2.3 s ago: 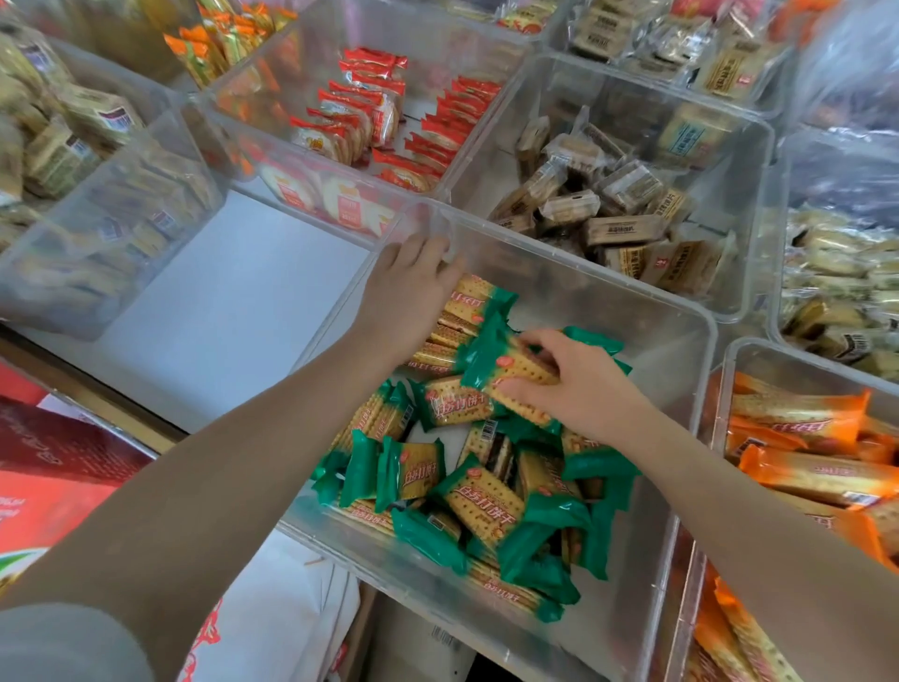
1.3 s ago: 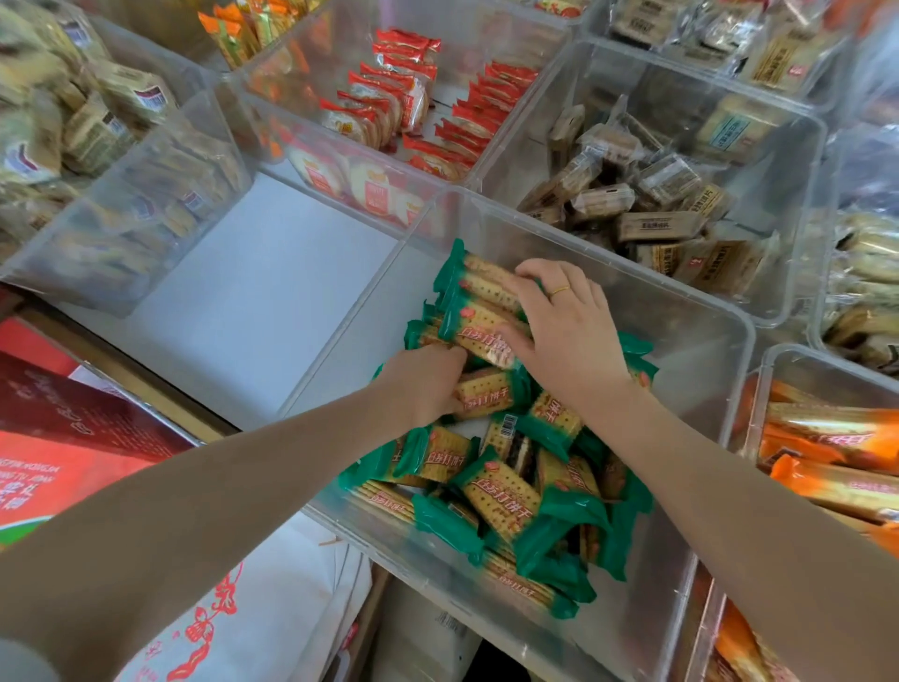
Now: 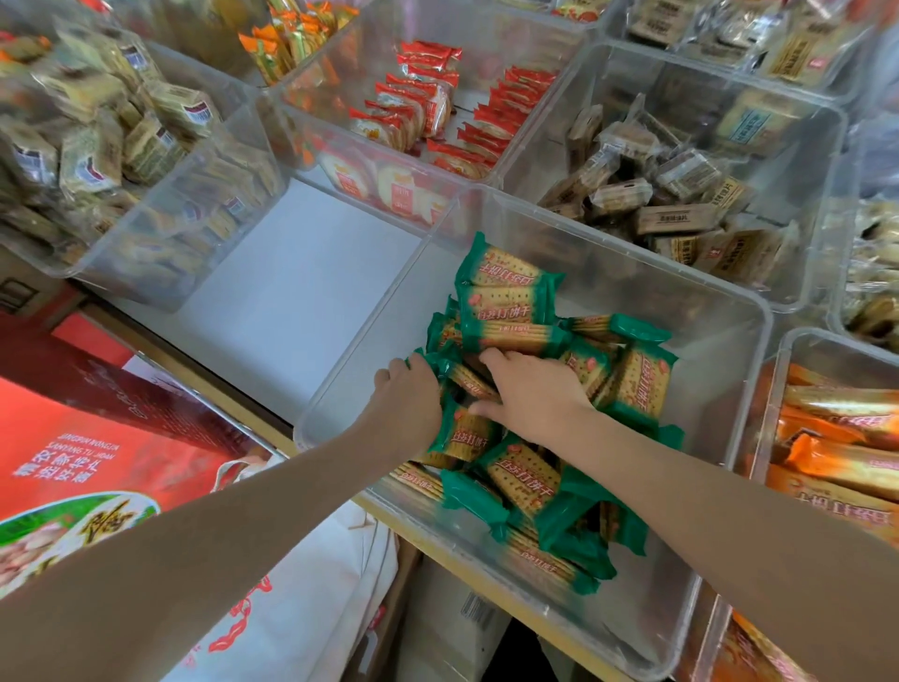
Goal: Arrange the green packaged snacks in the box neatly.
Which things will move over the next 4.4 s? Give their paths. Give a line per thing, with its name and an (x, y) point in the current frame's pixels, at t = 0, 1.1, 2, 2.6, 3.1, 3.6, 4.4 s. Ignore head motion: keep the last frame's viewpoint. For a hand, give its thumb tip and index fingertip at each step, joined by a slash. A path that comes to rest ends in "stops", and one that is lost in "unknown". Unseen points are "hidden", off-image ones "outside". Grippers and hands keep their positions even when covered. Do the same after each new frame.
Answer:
green cracker packet: hidden hidden hidden (545, 326) (533, 354) (503, 381) (518, 367)
left hand: (423, 389)/(426, 376) (452, 449)/(472, 372) (443, 422)/(468, 337) (431, 363)/(457, 335) (470, 419)/(428, 400) (449, 400)/(448, 374) (406, 394)/(441, 373)
right hand: (464, 394)/(480, 354) (512, 350)/(504, 327) (527, 342)/(530, 305) (553, 331)/(556, 311) (541, 354)/(542, 331) (523, 373)/(517, 363) (518, 373)/(514, 332)

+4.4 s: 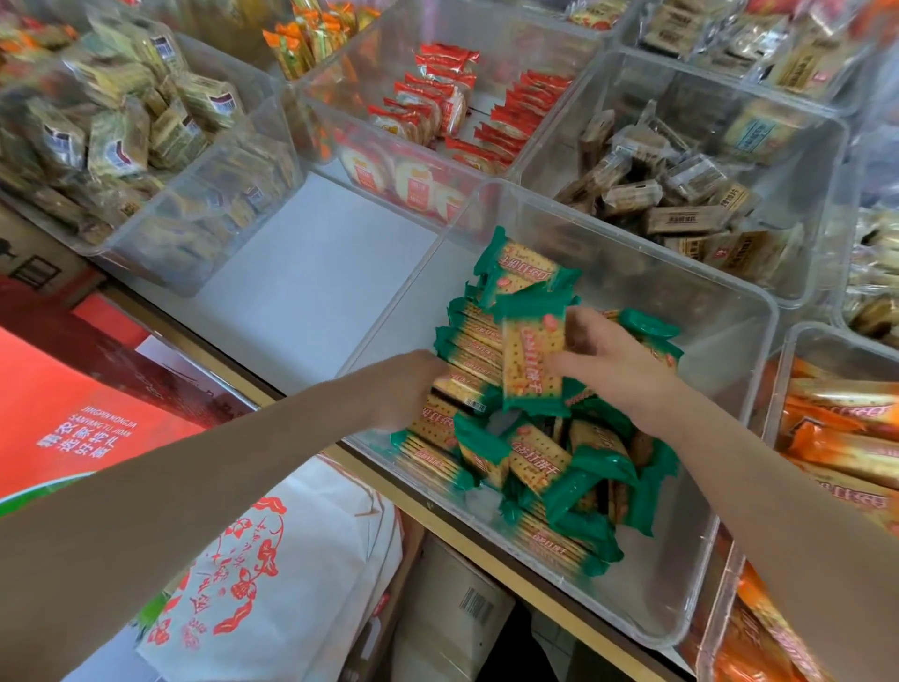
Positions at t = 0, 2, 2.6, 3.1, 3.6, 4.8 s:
green cracker packet: (534, 354) (451, 418) hidden hidden hidden hidden
green cracker packet: (538, 457) hidden (512, 448) (504, 439) (560, 390) (493, 311)
right hand: (533, 359)/(530, 320) (452, 417)/(450, 378) (500, 429)/(495, 412) (514, 429)/(511, 409) (560, 360)/(567, 357) (528, 304)/(549, 246)

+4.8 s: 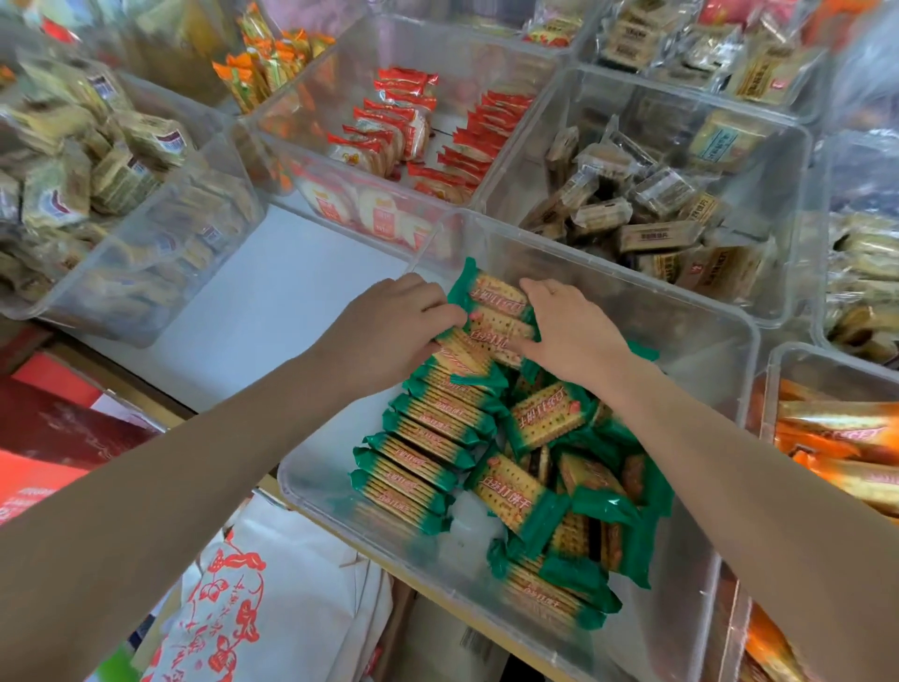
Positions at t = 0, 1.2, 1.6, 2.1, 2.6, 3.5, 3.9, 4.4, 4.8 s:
green cracker packet: (499, 333) (508, 297) hidden hidden hidden hidden hidden hidden hidden
green cracker packet: (499, 295) (510, 278) (504, 278) (502, 275) (498, 276) hidden hidden hidden hidden
orange cracker packet: hidden hidden hidden hidden hidden hidden (877, 514) outside outside
left hand: (424, 359)/(450, 326) (443, 320)/(471, 276) (480, 291)/(499, 249) (437, 323)/(461, 279) (465, 350)/(491, 308) (862, 555)/(857, 496) outside/(863, 545) outside/(844, 570) outside
right hand: (503, 336)/(521, 273) (532, 302)/(534, 269) (509, 332)/(544, 278) (518, 320)/(548, 286) (585, 346)/(579, 331) (844, 609)/(823, 503) outside outside outside

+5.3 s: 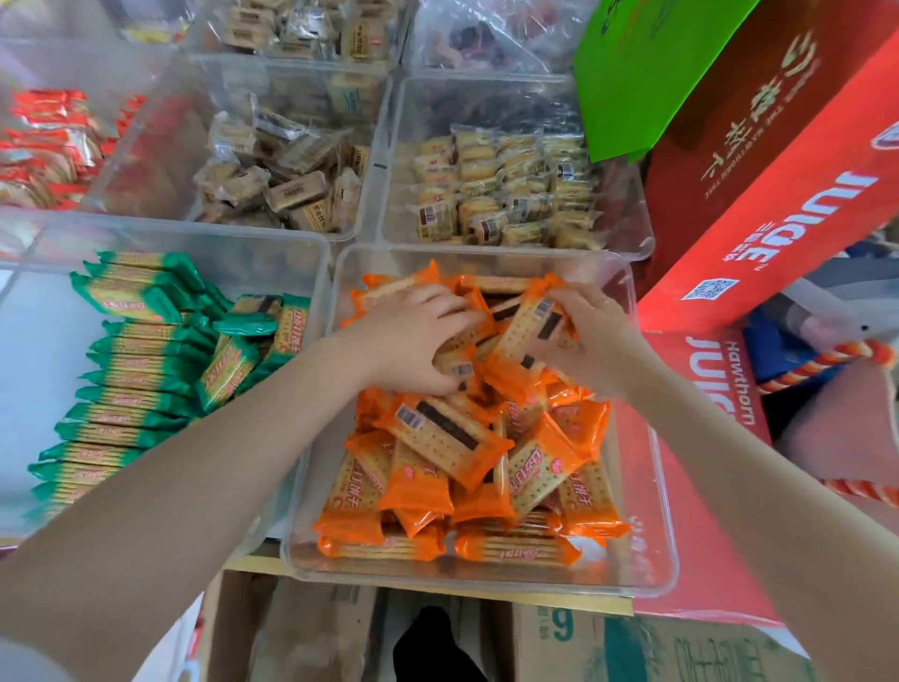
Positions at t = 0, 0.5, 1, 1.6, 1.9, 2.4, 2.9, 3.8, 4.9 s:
green cracker packet: (228, 370) (228, 370) (228, 370) (228, 370) (228, 370) (228, 370) (228, 370) (226, 339) (107, 353)
orange cracker packet: (530, 337) (482, 367) (480, 353) hidden hidden hidden hidden hidden hidden
orange cracker packet: hidden hidden hidden (517, 421) (556, 341) (558, 344) (558, 344) hidden hidden
left hand: (466, 377)/(488, 303) (454, 409)/(449, 355) (511, 499)/(499, 465) (429, 488)/(443, 430) (426, 483)/(456, 422) (428, 473)/(449, 431) (83, 478)/(131, 453) (247, 382)/(241, 327) (94, 329)/(105, 297)
right hand: (522, 344)/(538, 288) (487, 396)/(488, 315) (588, 383)/(563, 347) (478, 469)/(514, 378) (547, 377)/(578, 356) (486, 437)/(517, 396) (211, 412)/(220, 384) (213, 267)/(221, 249) (106, 321)/(107, 289)

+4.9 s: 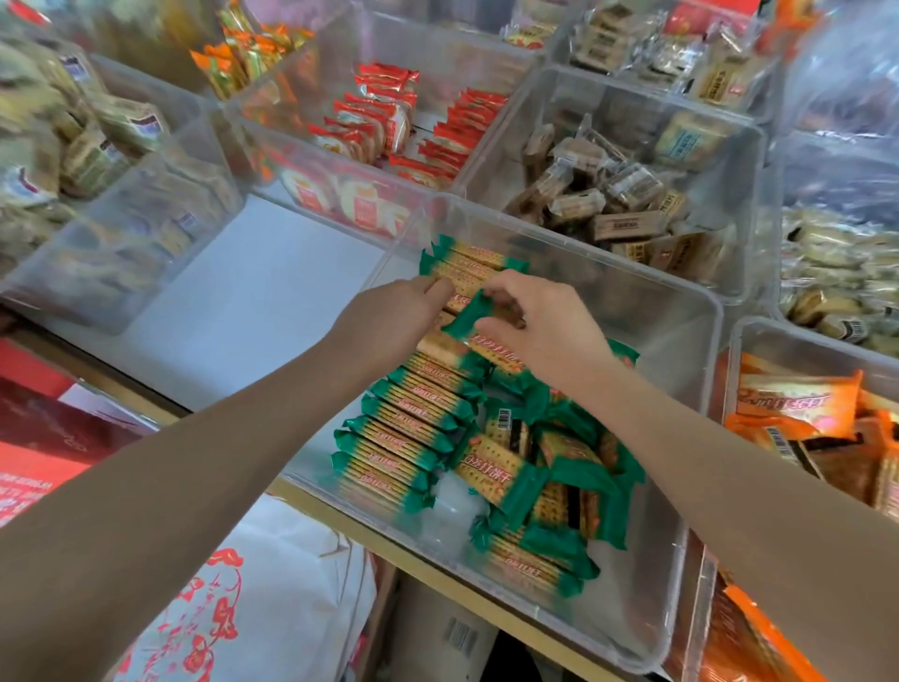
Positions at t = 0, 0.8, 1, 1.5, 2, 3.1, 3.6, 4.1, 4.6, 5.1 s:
green cracker packet: (493, 470) (493, 470) (493, 470) (502, 479) (448, 378) (373, 364) stops
green cracker packet: hidden hidden hidden (603, 372) (560, 335) (477, 318) stops
green cracker packet: hidden hidden hidden hidden hidden (550, 351) (498, 351) (533, 348) (554, 345) (549, 363)
green cracker packet: hidden (520, 357) (520, 357) (520, 357) (520, 357) hidden (524, 353) (562, 325) (575, 331) (569, 350)
left hand: (432, 314)/(449, 284) (452, 432)/(510, 389) (416, 401)/(462, 356) (487, 492)/(523, 445) (476, 405)/(462, 356) (555, 371)/(555, 298) (490, 343)/(497, 306) (512, 345)/(522, 309) (543, 354)/(548, 324) (505, 355)/(523, 337)
right hand: (475, 316)/(477, 281) (534, 396)/(547, 335) (547, 384)/(550, 336) (600, 347)/(571, 339) (538, 316)/(535, 309) (543, 349)/(551, 338) (542, 350)/(501, 326) (565, 320)/(565, 307) (578, 301)/(574, 328) (584, 362)/(573, 341)

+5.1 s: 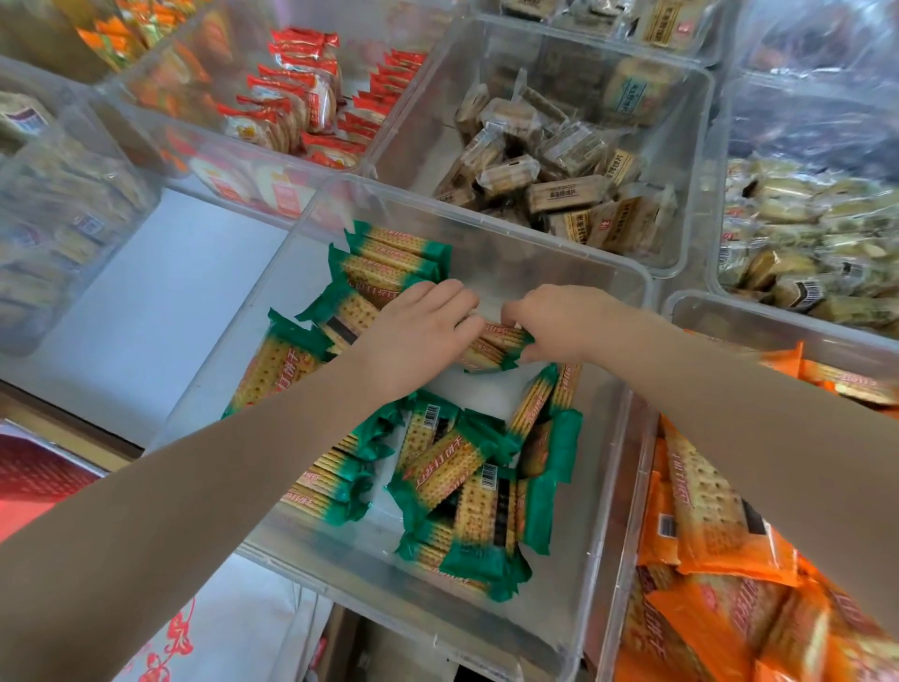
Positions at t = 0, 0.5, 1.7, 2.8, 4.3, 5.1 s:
green cracker packet: (442, 467) (442, 467) (445, 435) (480, 393) (479, 391) (468, 415)
left hand: (436, 347)/(451, 328) (461, 360)/(467, 333) (445, 464)/(444, 415) (469, 388)/(468, 369) (480, 412)/(483, 337) (443, 419)/(475, 358)
right hand: (519, 349)/(509, 327) (546, 324)/(535, 324) (492, 355)/(502, 355) (500, 356)/(501, 325) (475, 395)/(482, 354) (516, 375)/(508, 369)

